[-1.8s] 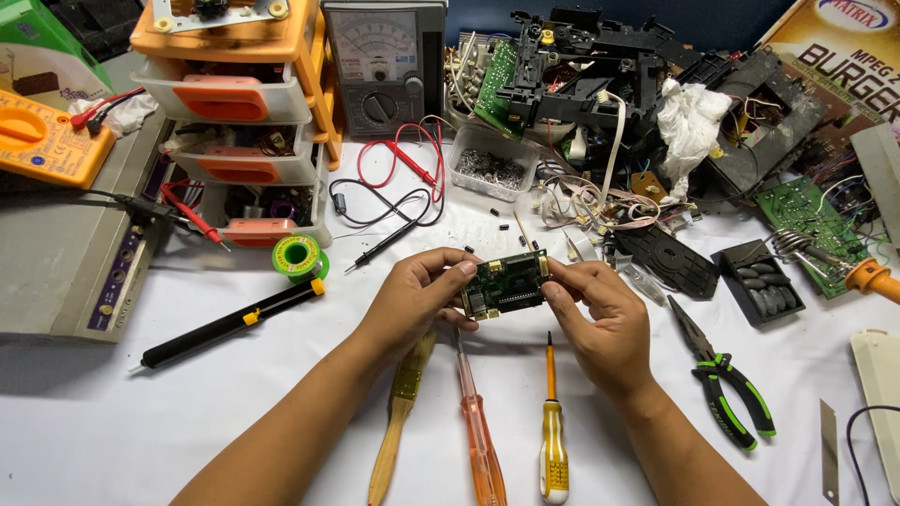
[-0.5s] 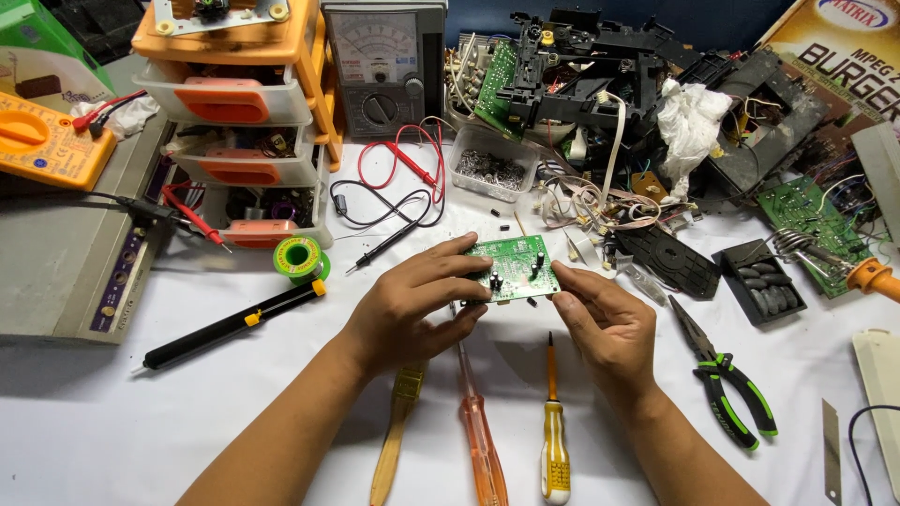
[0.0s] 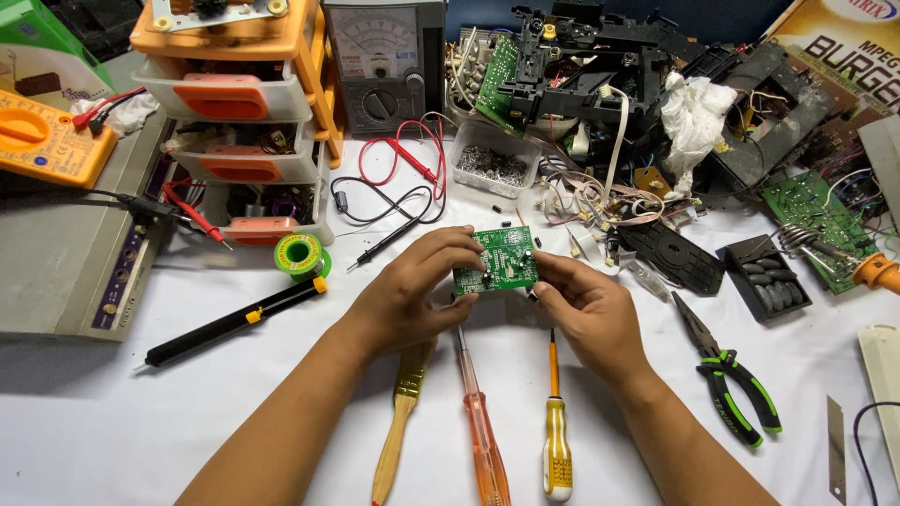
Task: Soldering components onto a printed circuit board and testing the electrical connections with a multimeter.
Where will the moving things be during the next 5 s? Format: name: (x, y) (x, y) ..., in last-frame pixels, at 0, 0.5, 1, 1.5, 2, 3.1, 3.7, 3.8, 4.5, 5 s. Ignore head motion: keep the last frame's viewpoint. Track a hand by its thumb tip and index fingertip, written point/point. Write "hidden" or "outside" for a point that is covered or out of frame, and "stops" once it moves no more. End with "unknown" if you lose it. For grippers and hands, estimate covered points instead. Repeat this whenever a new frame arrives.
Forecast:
left hand: (475, 294)/(484, 266) (464, 290)/(482, 246) (457, 264)/(466, 235) (419, 228)/(423, 193) (413, 228)/(417, 200) (413, 218)/(403, 214) (323, 317)/(313, 294) (305, 315)/(311, 302) (460, 277)/(475, 235) (453, 277)/(463, 230)
right hand: (538, 290)/(534, 256) (533, 278)/(526, 253) (537, 274)/(530, 255) (540, 271)/(534, 259) (550, 267)/(547, 245) (574, 267)/(568, 242) (715, 304)/(730, 253) (697, 303)/(699, 264) (715, 341)/(710, 309) (488, 424)/(462, 402)

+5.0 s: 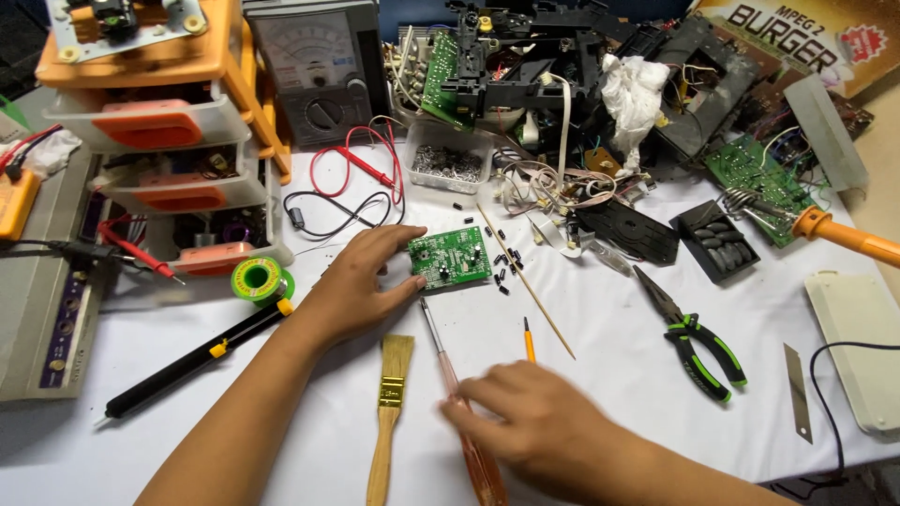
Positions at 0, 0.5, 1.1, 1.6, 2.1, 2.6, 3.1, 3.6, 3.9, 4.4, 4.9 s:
wooden-handled paintbrush: (388, 419) (372, 432) (567, 273) (552, 246) (567, 238) (500, 285) (500, 298) (506, 285) (525, 273) (499, 401) (493, 408)
black multimeter probe: (337, 263) (337, 263) (337, 263) (337, 263) (337, 263) (337, 263) (337, 263) (337, 263) (337, 263) (346, 253) (355, 244)
left hand: (421, 281)/(424, 233) (406, 271)/(419, 234) (416, 291)/(423, 229) (415, 291)/(424, 231) (420, 289)/(425, 231) (425, 285)/(426, 230) (424, 286)/(425, 231) (424, 286)/(424, 233) (424, 285)/(424, 232) (404, 257)/(403, 217) (335, 242)/(327, 238)
right hand: (471, 424)/(443, 405) (390, 425)/(390, 416) (516, 293)/(519, 287) (505, 262)/(504, 249) (519, 245)/(521, 234) (461, 286)/(470, 273) (458, 296)/(462, 286) (471, 289)/(471, 277) (492, 274)/(493, 263) (505, 407)/(475, 391) (507, 388)/(477, 386)

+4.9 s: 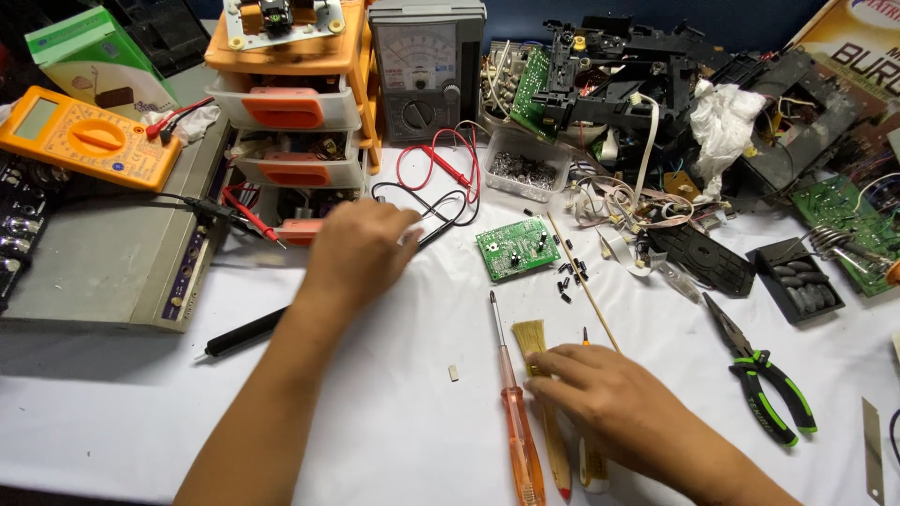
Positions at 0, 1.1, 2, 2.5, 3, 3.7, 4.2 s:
black multimeter probe: (432, 235) (394, 219) (461, 217) (467, 221) (463, 219) (468, 221) (461, 219)
red multimeter probe: (449, 167) (423, 127) (618, 236) (609, 231) stops
left hand: (418, 229)/(411, 225) (382, 243)/(376, 247) (471, 227)/(466, 213) stops
right hand: (564, 389)/(535, 383) (419, 144)/(432, 127) (621, 234)/(605, 238) (605, 233)/(614, 224) (596, 233)/(601, 225) stops

